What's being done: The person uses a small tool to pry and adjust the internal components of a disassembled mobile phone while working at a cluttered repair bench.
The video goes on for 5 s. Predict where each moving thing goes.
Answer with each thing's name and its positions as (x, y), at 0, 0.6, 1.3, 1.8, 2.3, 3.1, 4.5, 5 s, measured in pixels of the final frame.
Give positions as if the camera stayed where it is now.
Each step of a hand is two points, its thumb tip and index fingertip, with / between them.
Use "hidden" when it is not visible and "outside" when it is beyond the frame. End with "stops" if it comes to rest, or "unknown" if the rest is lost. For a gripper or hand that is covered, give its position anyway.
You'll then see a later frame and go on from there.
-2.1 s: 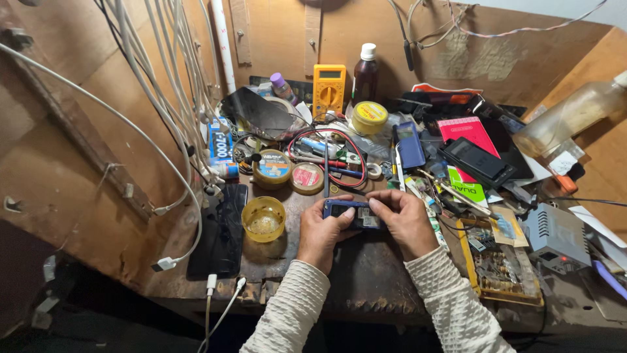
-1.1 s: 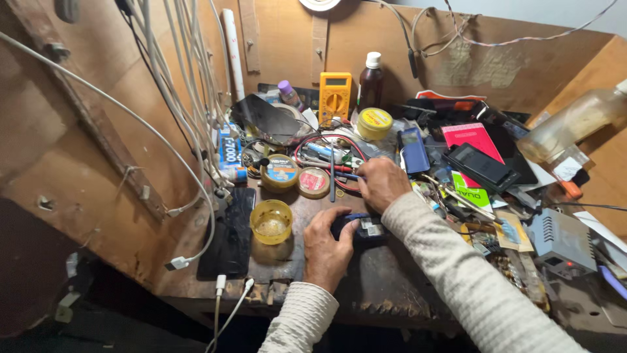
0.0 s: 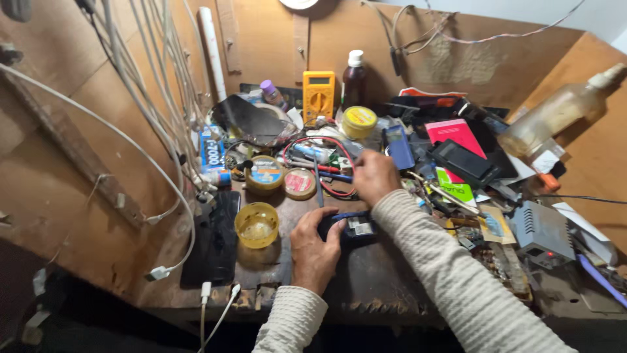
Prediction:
small blue screwdriver: (337, 176) (337, 177) (405, 159) (408, 198) (385, 203) (372, 207) (381, 199) (379, 201)
right hand: (357, 166)/(356, 164) (358, 180)/(354, 168) (406, 158)/(408, 150) (400, 197)/(404, 195) (377, 205)/(393, 179) (361, 206)/(376, 195) (375, 198)/(387, 189) (375, 196)/(385, 186)

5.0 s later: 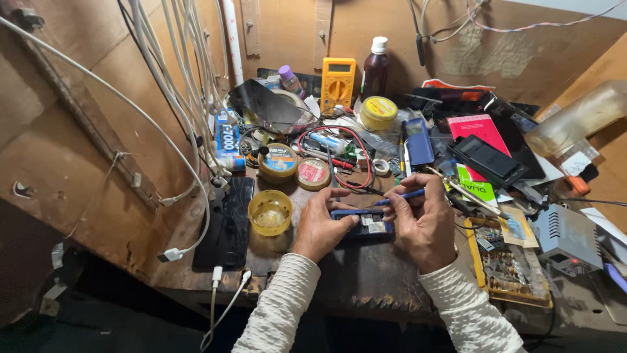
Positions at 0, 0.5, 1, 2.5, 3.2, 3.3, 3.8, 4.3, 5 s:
left hand: (354, 221)/(348, 194) (354, 221)/(348, 196) (354, 221)/(349, 195) (352, 222)/(360, 208) (352, 222)/(343, 187) (351, 222)/(343, 187) (351, 222)/(344, 189) (352, 222)/(344, 189) (352, 209)/(347, 185)
right hand: (393, 193)/(405, 182) (390, 196)/(403, 188) (391, 197)/(404, 189) (392, 194)/(406, 188) (388, 203)/(401, 196) (388, 204)/(400, 197) (388, 203)/(400, 197) (385, 204)/(399, 199) (380, 191)/(391, 186)

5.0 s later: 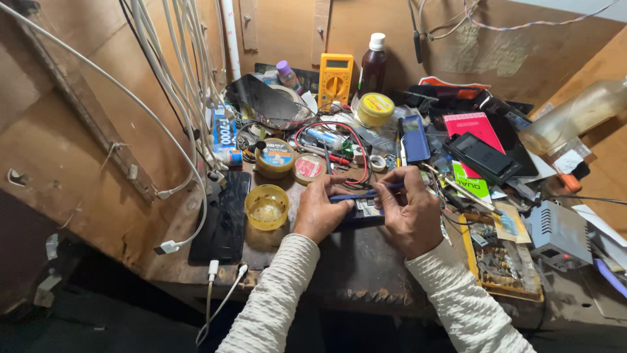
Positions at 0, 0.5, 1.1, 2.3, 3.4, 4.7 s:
dark blue opened mobile phone: (358, 208) (358, 208) (360, 208) (359, 209) (361, 191) (333, 204)
small blue screwdriver: (385, 188) (385, 187) (388, 187) (394, 197) (427, 214) (377, 205)
left hand: (348, 203)/(344, 179) (349, 204)/(344, 181) (349, 203)/(345, 182) (350, 204)/(346, 179) (348, 198)/(357, 179) (334, 203)/(320, 191)
right hand: (376, 185)/(387, 180) (374, 181)/(388, 182) (378, 183)/(391, 182) (383, 194)/(394, 187) (424, 204)/(435, 200) (369, 209)/(378, 205)

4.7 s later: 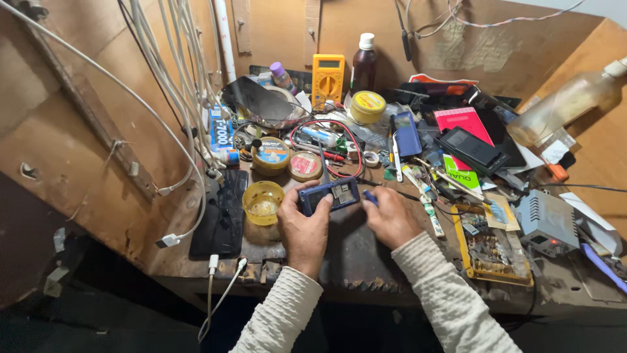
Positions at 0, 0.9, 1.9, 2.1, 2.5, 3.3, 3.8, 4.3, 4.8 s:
dark blue opened mobile phone: (329, 196) (350, 199) stops
small blue screwdriver: (372, 198) (376, 182) (378, 184) (382, 183) (401, 172) (393, 183) (392, 185) stops
left hand: (329, 196)/(316, 185) (350, 194)/(345, 183) stops
right hand: (365, 202)/(373, 197) (363, 184)/(366, 185) (364, 187)/(363, 185) (368, 185)/(366, 183) (383, 172)/(383, 166) (385, 183)/(400, 172) (382, 184)/(396, 174) (380, 184)/(394, 176) (378, 185)/(389, 181)

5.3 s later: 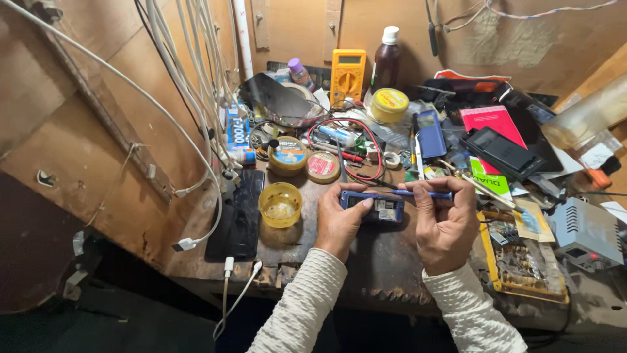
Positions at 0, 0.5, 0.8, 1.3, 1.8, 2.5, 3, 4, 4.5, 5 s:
small blue screwdriver: (423, 194) (423, 196) (422, 197) (418, 197) (408, 189) (398, 181) (400, 179) stops
right hand: (416, 187)/(432, 182) (414, 190)/(426, 187) (414, 190)/(426, 187) (406, 190)/(419, 187) (392, 185)/(405, 183) (387, 180)/(401, 171) (388, 179)/(400, 168) stops

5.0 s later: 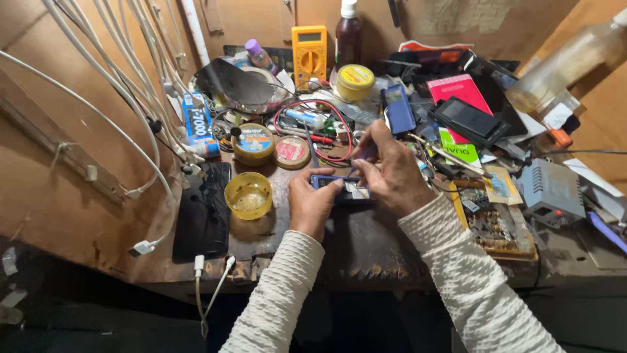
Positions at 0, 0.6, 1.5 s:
dark blue opened mobile phone: (342, 189) (341, 192) (358, 207)
small blue screwdriver: (363, 155) (359, 156) (436, 220)
left hand: (340, 183)/(332, 172) (340, 183)/(332, 173) (352, 195)/(338, 184)
right hand: (352, 159)/(365, 144) (348, 159)/(362, 145) (435, 220)/(442, 215)

